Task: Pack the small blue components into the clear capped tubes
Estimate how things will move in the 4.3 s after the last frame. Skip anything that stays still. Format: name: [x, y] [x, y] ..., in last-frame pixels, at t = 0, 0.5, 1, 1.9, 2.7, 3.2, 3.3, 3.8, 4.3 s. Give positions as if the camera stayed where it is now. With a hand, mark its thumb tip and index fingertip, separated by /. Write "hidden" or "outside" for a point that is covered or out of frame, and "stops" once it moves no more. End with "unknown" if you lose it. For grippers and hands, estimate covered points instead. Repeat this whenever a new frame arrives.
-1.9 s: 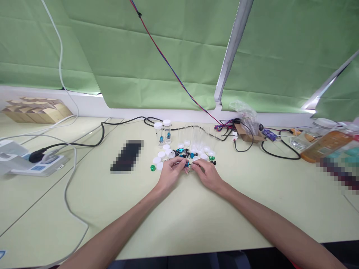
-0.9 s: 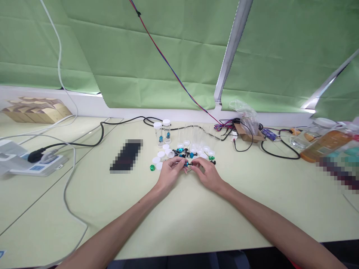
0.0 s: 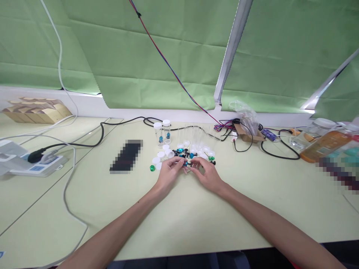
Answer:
right hand: [191, 168]/[190, 163] [192, 168]/[190, 165] [192, 167]/[190, 168] [192, 168]/[190, 165] [191, 168]/[190, 163] [192, 168]/[190, 166] [191, 169]/[190, 167] [191, 167]/[191, 171] [192, 169]/[190, 164]

